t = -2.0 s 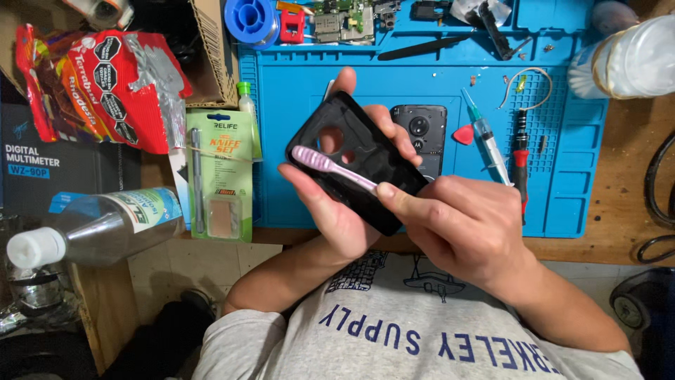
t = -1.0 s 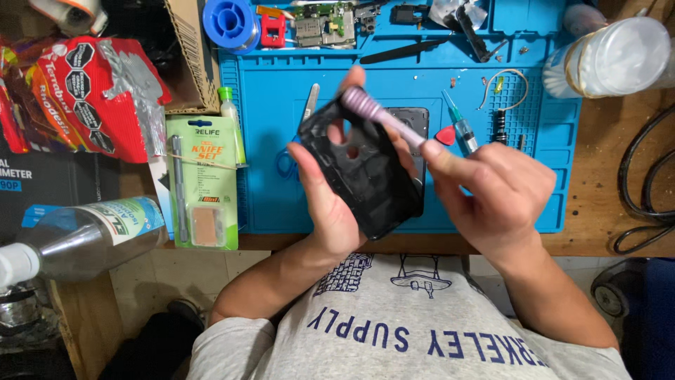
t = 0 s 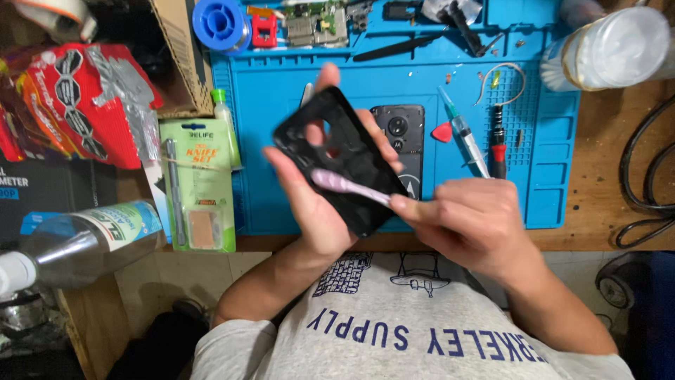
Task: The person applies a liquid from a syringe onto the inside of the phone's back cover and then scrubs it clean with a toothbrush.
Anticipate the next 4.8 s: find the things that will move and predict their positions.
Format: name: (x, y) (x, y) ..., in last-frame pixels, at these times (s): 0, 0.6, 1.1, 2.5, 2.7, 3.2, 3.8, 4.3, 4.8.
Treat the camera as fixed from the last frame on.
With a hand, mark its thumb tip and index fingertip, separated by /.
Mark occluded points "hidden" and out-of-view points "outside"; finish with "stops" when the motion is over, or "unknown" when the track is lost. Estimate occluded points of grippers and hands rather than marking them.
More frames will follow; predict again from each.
black phone back cover: (341, 161) (351, 158) (349, 158) (374, 168) (369, 164) (377, 163) (343, 153) (350, 155) (326, 158)
purple and white toothbrush: (392, 202) (435, 173) (434, 183) (464, 214) (475, 213) (449, 173) (446, 218) (435, 190) (449, 217)
left hand: (269, 154)/(333, 74) (276, 150)/(339, 72) (279, 148)/(340, 76) (322, 134)/(410, 110) (314, 139)/(407, 117) (324, 145)/(382, 96) (288, 149)/(332, 78) (296, 147)/(328, 85) (270, 172)/(317, 93)
right hand: (408, 209)/(402, 204) (437, 189)/(436, 191) (433, 195)/(436, 202) (468, 223)/(466, 216) (475, 234)/(477, 225) (456, 179)/(458, 183) (448, 215)/(455, 223) (439, 195)/(450, 207) (448, 238)/(452, 237)

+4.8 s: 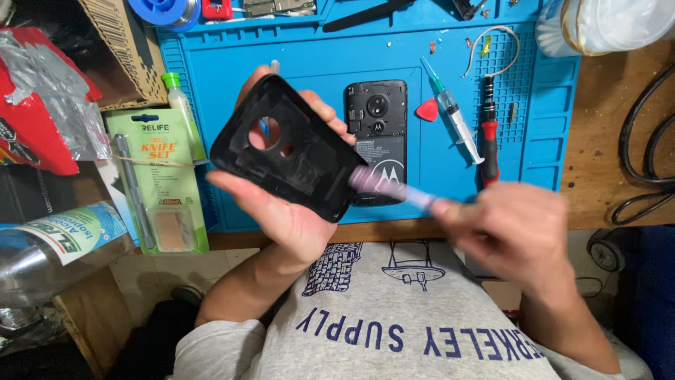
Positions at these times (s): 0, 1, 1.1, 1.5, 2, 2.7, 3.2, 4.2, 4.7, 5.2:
black phone back cover: (288, 150) (384, 177) (392, 184) (381, 179) (383, 174) (390, 178) (384, 174) (377, 165) (380, 169) (376, 160)
purple and white toothbrush: (435, 205) (499, 128) (465, 143) (442, 159) (446, 183) (438, 206) (449, 196) (447, 193) (431, 215) (427, 227)
left hand: (215, 174)/(274, 70) (340, 125)/(425, 96) (343, 125)/(428, 103) (334, 125)/(423, 98) (331, 125)/(419, 86) (341, 123)/(434, 102) (334, 123)/(422, 99) (325, 117)/(407, 88) (332, 118)/(415, 92) (322, 116)/(406, 87)
right hand: (434, 228)/(438, 226) (502, 129)/(508, 129) (480, 138)/(484, 137) (453, 160)/(460, 156) (458, 189)/(457, 180) (458, 212)/(445, 202) (456, 200)/(467, 195) (463, 213)/(459, 209) (443, 214)/(461, 217) (450, 239)/(435, 230)

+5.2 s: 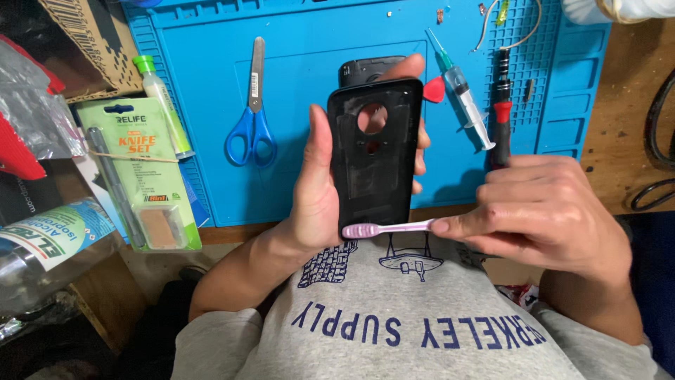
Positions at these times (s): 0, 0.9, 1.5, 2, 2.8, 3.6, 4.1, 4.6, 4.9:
black phone back cover: (374, 156) (384, 180) (388, 189) (380, 175) (385, 168) (310, 203) (286, 162) (291, 166) (272, 150)
purple and white toothbrush: (432, 225) (500, 139) (508, 132) (533, 133) (513, 161) (438, 242) (380, 234) (313, 209) (393, 233)
left hand: (311, 110)/(409, 69) (335, 125)/(431, 95) (339, 129)/(442, 106) (318, 127)/(409, 78) (325, 137)/(416, 87) (219, 269)/(302, 118) (186, 189)/(256, 85) (186, 197)/(241, 75) (171, 168)/(220, 56)
right hand: (458, 240)/(441, 228) (499, 144)/(505, 143) (519, 139)/(508, 142) (543, 142)/(541, 133) (524, 181)/(525, 182) (464, 254)/(448, 241) (399, 250)/(386, 235) (353, 233)/(325, 213) (423, 245)/(398, 238)

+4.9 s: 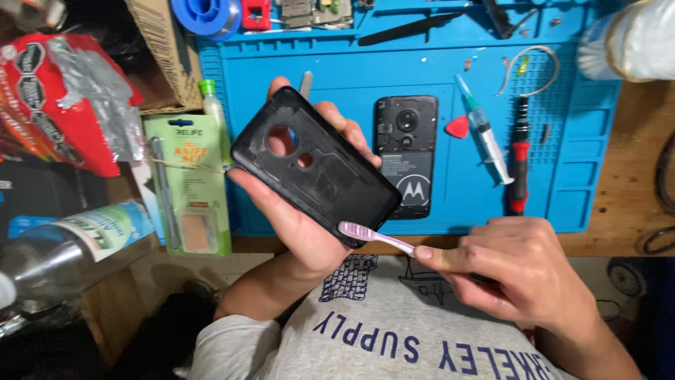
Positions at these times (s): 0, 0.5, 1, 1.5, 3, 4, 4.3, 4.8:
black phone back cover: (316, 167) (330, 186) (323, 173) (362, 170) (385, 186) (443, 219) (363, 174) (385, 191)
purple and white toothbrush: (416, 251) (378, 225) (469, 226) (444, 187) (476, 172) (553, 186) (548, 163) (469, 202)
left hand: (232, 174)/(282, 85) (245, 199)/(305, 103) (250, 176)/(308, 86) (290, 163)/(354, 97) (326, 161)/(399, 107) (445, 296)/(439, 162) (286, 142)/(385, 104) (299, 147)/(389, 91)
right hand: (443, 265)/(420, 256) (408, 245)/(383, 225) (490, 250)/(470, 233) (465, 197)/(449, 192) (486, 182)/(490, 178) (565, 200)/(573, 182) (566, 176)/(558, 153) (427, 228)/(447, 204)

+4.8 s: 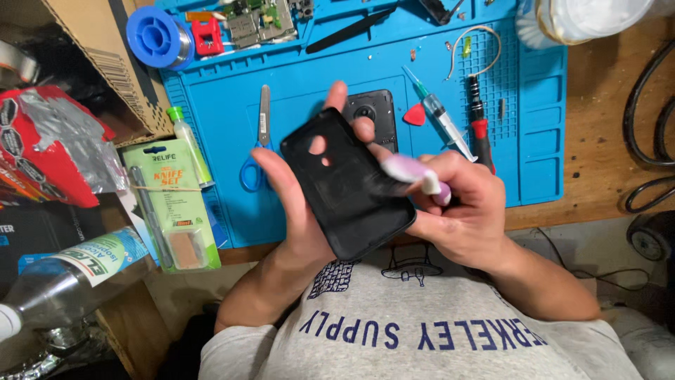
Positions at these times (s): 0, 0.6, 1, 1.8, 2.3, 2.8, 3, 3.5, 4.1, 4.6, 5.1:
black phone back cover: (347, 185) (329, 225) (337, 248) (353, 253) (349, 253) (352, 241) (346, 238) (353, 242) (340, 245) (344, 257) (304, 150)
purple and white toothbrush: (430, 184) (431, 167) (412, 155) (466, 216) (459, 228) (468, 191) (466, 192) (465, 206) (495, 185) (475, 197) (668, 104)
left hand: (258, 154)/(338, 90) (311, 312)/(232, 143) (412, 318)/(317, 170) (410, 302)/(360, 169) (395, 298)/(354, 167) (383, 274)/(348, 162) (377, 272)/(341, 162) (374, 270)/(345, 161) (376, 274)/(331, 167) (390, 298)/(340, 175) (267, 184)/(316, 99)
right hand: (393, 215)/(410, 189) (437, 193)/(391, 157) (415, 179)/(379, 161) (487, 221)/(460, 198) (487, 221)/(463, 202) (493, 210)/(468, 192) (491, 206)/(467, 192) (490, 198)/(470, 183) (508, 192)/(489, 181) (492, 211)/(471, 191) (643, 139)/(658, 121)

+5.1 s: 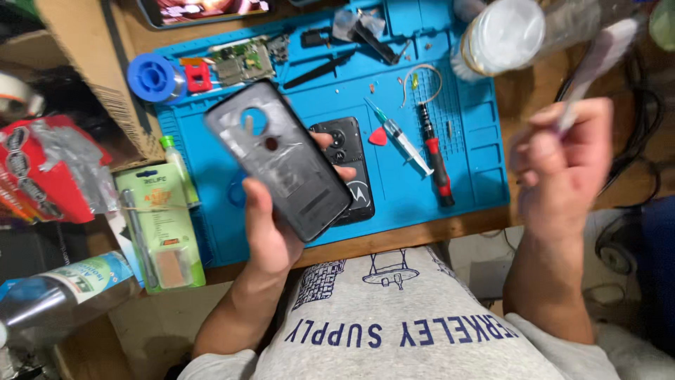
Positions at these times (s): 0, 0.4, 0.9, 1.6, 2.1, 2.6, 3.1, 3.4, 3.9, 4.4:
black phone back cover: (280, 160) (318, 163) (347, 147) (319, 208) (299, 175) (305, 175) (285, 171) (375, 137) (337, 171) (286, 189)
purple and white toothbrush: (564, 118) (399, 165) (407, 151) (374, 207) (469, 142) (447, 136) (440, 130) stops
left hand: (249, 185)/(290, 122) (273, 166)/(340, 136) (347, 192)/(344, 174) (246, 199)/(354, 160) (244, 160)/(313, 118) (251, 158)/(316, 123) (228, 163)/(315, 135) (277, 202)/(248, 137) (220, 189)/(212, 134) (283, 301)/(272, 297)
right hand: (536, 138)/(547, 126) (375, 197)/(374, 171) (365, 173)/(390, 175) (359, 224)/(367, 223) (483, 143)/(485, 144) (464, 150)/(457, 156) (331, 238)/(336, 197) (402, 188)/(413, 188) (361, 215)/(386, 215) (303, 217)/(323, 230)

